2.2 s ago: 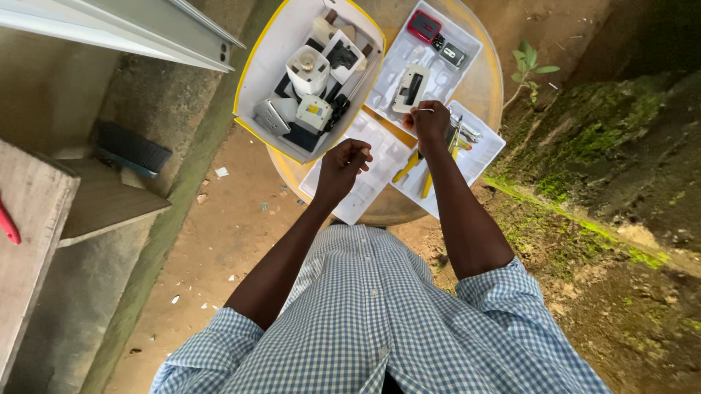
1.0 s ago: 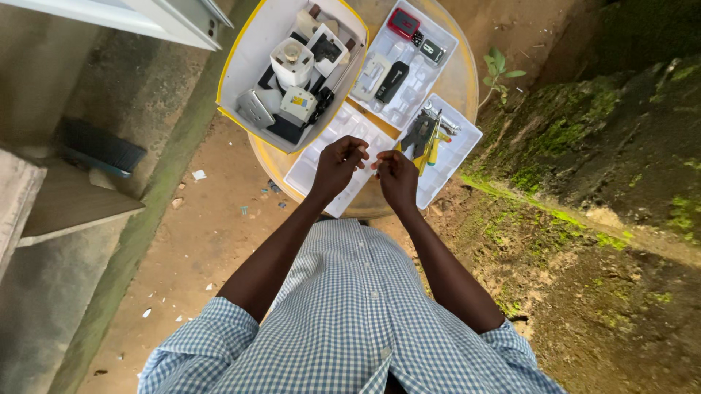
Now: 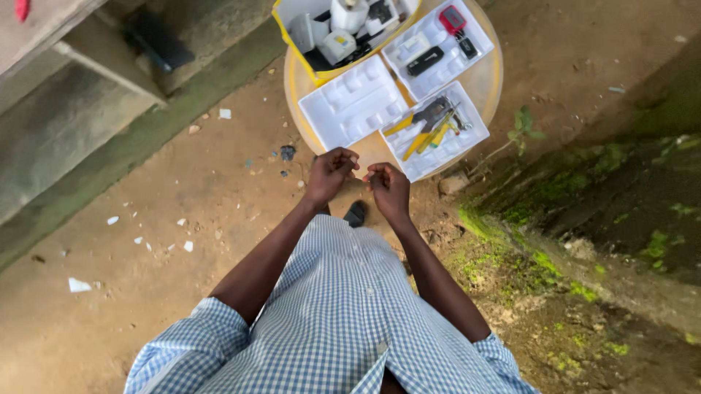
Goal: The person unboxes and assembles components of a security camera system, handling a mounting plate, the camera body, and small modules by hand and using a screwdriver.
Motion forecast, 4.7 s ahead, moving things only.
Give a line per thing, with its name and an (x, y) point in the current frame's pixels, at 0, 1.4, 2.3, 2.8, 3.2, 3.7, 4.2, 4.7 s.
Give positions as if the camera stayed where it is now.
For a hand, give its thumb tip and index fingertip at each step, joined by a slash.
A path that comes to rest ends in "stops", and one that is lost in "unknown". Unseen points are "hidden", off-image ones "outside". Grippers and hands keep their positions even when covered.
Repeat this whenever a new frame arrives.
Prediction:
left hand: (353, 161)/(356, 159) (128, 315)/(134, 308) outside/(29, 391) outside outside outside outside outside
right hand: (373, 176)/(369, 170) (141, 311)/(140, 308) outside/(0, 393) outside outside outside outside outside

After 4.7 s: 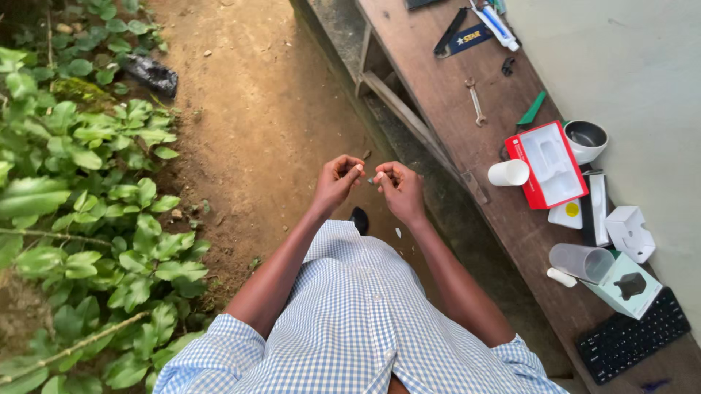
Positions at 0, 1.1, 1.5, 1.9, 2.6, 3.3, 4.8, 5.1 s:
clear plastic case of screwdriver bits: hidden outside outside outside outside outside (381, 178) (420, 230)
left hand: (360, 166)/(363, 165) (402, 1)/(404, 8) outside outside outside (415, 12)/(417, 18) (377, 169)/(381, 168) (418, 222)/(421, 221)
right hand: (380, 171)/(377, 170) (426, 7)/(426, 5) outside outside outside outside/(439, 2) (369, 198)/(370, 195) (403, 234)/(409, 238)

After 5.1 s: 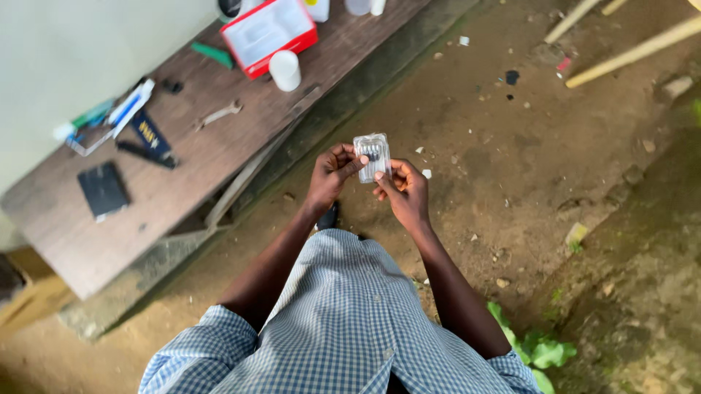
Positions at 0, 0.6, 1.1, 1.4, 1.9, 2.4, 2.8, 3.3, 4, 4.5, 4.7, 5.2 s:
clear plastic case of screwdriver bits: (371, 156) (449, 141) (552, 138) (608, 159) (678, 159) outside outside outside outside outside outside outside
left hand: (363, 160)/(361, 156) (440, 139)/(440, 133) (545, 136)/(540, 131) (603, 155)/(600, 150) (673, 153)/(669, 147) outside outside outside outside outside outside outside
right hand: (379, 173)/(380, 165) (448, 159)/(450, 154) (549, 160)/(552, 151) (604, 172)/(604, 168) (674, 171)/(675, 167) outside outside outside outside outside outside outside

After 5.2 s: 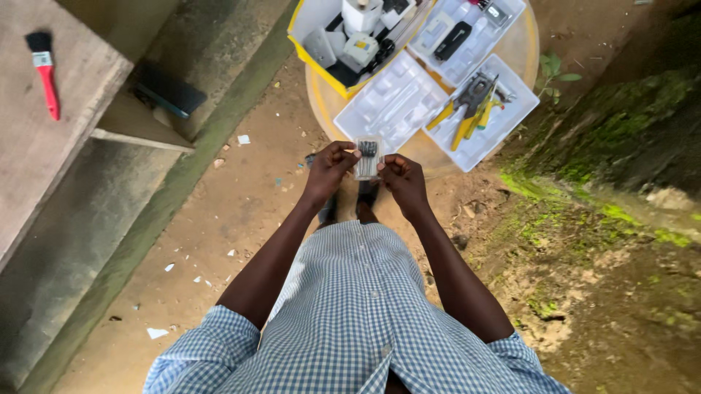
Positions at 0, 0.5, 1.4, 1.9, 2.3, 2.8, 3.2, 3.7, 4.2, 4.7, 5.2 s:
clear plastic case of screwdriver bits: (368, 159) (438, 96) (464, 55) (460, 56) (460, 56) (460, 56) (460, 56) (460, 56) hidden hidden hidden
left hand: (356, 156)/(355, 150) (416, 121)/(412, 121) (436, 100)/(431, 101) (424, 111)/(423, 111) (391, 130)/(390, 131) (334, 164)/(334, 163) (260, 230)/(263, 225) (185, 331)/(191, 323) (153, 384)/(158, 374) outside outside
right hand: (379, 165)/(376, 164) (444, 109)/(442, 107) (464, 65)/(469, 63) (450, 82)/(449, 84) (410, 134)/(411, 134) (352, 148)/(351, 146) (268, 225)/(268, 222) (195, 327)/(196, 322) (149, 381)/(151, 374) outside/(80, 392) outside

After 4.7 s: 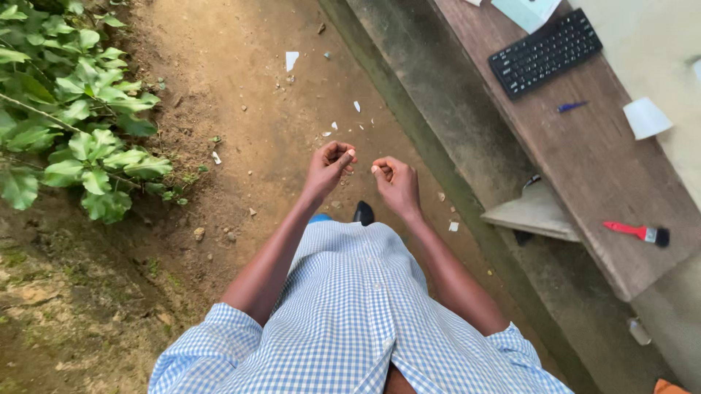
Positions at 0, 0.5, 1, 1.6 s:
left hand: (351, 153)/(352, 151) (351, 83)/(353, 85) outside/(333, 2) outside
right hand: (374, 169)/(376, 168) (372, 97)/(374, 98) (347, 20)/(349, 23) outside

